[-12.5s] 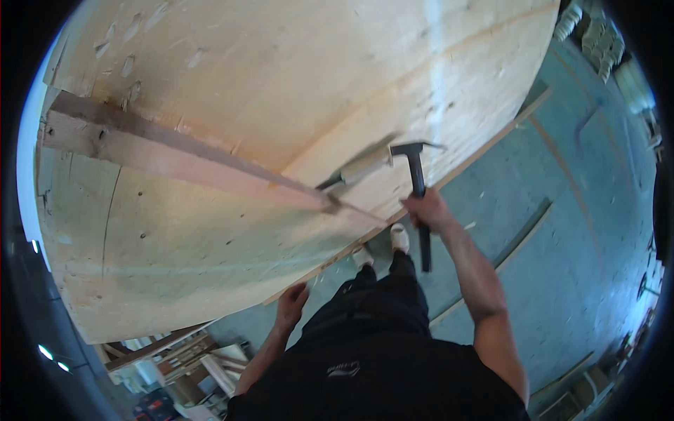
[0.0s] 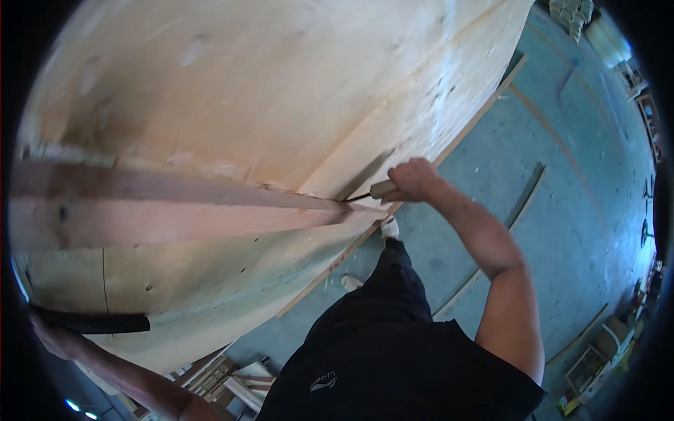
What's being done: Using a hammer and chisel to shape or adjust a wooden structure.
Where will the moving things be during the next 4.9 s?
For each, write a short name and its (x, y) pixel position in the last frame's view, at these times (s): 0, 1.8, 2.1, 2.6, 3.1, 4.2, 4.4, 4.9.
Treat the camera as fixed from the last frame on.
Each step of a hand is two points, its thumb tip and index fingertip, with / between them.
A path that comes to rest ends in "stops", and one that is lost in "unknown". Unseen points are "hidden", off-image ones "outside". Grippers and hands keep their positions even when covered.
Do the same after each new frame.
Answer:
black claw hammer: (74, 321) hidden (66, 270) (107, 341) (417, 298) (504, 155) (505, 159) (505, 150)
wooden-handled chisel: (379, 191) (376, 217) (392, 186) (423, 209) (411, 235) (408, 169) (381, 170) (383, 180)
right hand: (388, 204)/(401, 183) (362, 221)/(392, 219) (387, 201)/(411, 185) (432, 223)/(439, 219) (425, 247)/(413, 217) (492, 165)/(491, 167) (494, 167)/(494, 172) (493, 170)/(493, 174)

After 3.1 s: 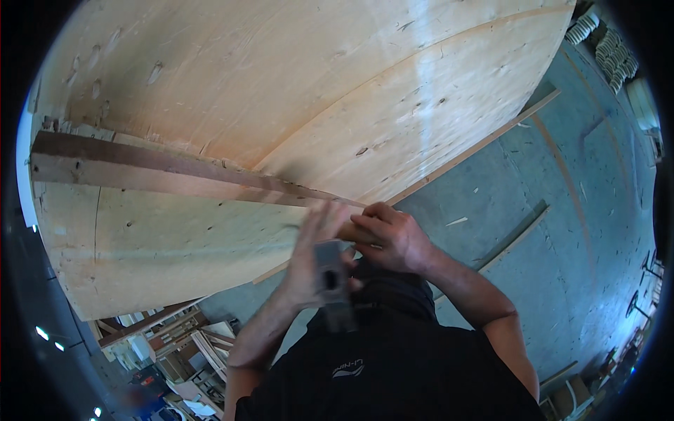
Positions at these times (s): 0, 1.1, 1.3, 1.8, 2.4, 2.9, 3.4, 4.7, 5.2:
black claw hammer: (335, 289) (491, 182) (492, 186) (492, 177) (373, 197) (340, 169) (452, 274) (414, 188) (419, 169)
wooden-handled chisel: (353, 232) (376, 171) (353, 166) (351, 176) (115, 207) (149, 166) (350, 308) (356, 254) (394, 240)
left hand: (360, 280)/(349, 253) (391, 179)/(389, 159) (371, 174)/(367, 151) (366, 182)/(362, 161) (113, 176)/(94, 178) (160, 158)/(143, 150) (355, 317)/(352, 305) (363, 251)/(354, 249) (395, 230)/(393, 232)
right hand: (364, 247)/(359, 216) (475, 188)/(475, 191) (478, 191)/(477, 196) (473, 194)/(473, 198) (381, 222)/(388, 209) (354, 191)/(364, 178) (442, 286)/(451, 284) (415, 202)/(417, 198) (417, 188)/(414, 180)

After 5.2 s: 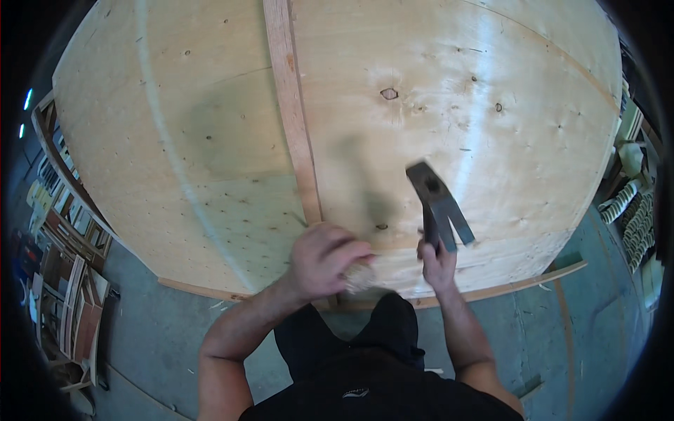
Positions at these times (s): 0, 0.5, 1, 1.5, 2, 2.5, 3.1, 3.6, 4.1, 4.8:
black claw hammer: (435, 216) (461, 205) (516, 165) (440, 116) (524, 177) (463, 179) (463, 183) (458, 201) (487, 202) (442, 187)
wooden-handled chisel: (353, 274) (367, 91) (356, 88) (349, 83) (356, 73) (344, 76) (308, 34) (357, 150) (358, 137) (358, 134)
left hand: (363, 260)/(361, 247) (411, 100)/(412, 86) (396, 99)/(398, 76) (390, 94)/(392, 69) (386, 89)/(386, 59) (376, 92)/(370, 69) (363, 41)/(355, 28) (395, 162)/(405, 139) (395, 141)/(397, 120) (393, 140)/(388, 121)
right hand: (421, 243)/(420, 234) (446, 242)/(431, 236) (512, 207)/(486, 196) (447, 154)/(429, 170) (525, 203)/(502, 194) (448, 207)/(437, 216) (439, 206)/(429, 209) (446, 226)/(438, 230) (492, 235)/(467, 232) (452, 211)/(436, 223)

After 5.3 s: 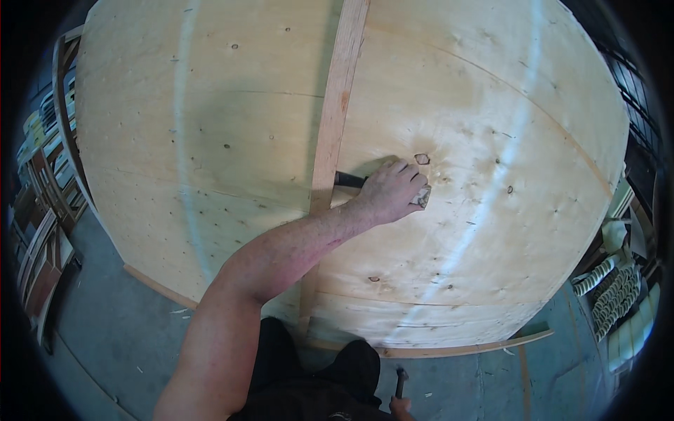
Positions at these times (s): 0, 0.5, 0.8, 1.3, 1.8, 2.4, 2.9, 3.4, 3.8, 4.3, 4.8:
black claw hammer: (399, 387) (397, 398) (397, 398) (397, 398) (397, 398) (397, 398) (397, 398) (397, 398) (394, 410) (386, 418) (447, 351)
wooden-handled chisel: (381, 188) (393, 185) (398, 187) (413, 202) (397, 223) (402, 213) (369, 240) (369, 242) (362, 240) (362, 249) (360, 240)
left hand: (418, 207)/(422, 183) (285, 116)/(270, 99) (248, 147)/(238, 123) (252, 143)/(247, 124) (242, 141)/(241, 124) (228, 149)/(224, 132) (301, 206)/(302, 183) (383, 254)/(407, 229) (390, 250)/(402, 234) (390, 247)/(392, 233) (384, 250)/(400, 230)
right hand: (394, 394)/(400, 399) (439, 202)/(450, 188) (411, 169)/(427, 188) (403, 203)/(437, 221) (397, 231)/(421, 245) (413, 232)/(427, 223) (382, 251)/(400, 243) (401, 260)/(409, 241) (409, 391)/(421, 396) (384, 412)/(388, 417) (440, 353)/(433, 359)

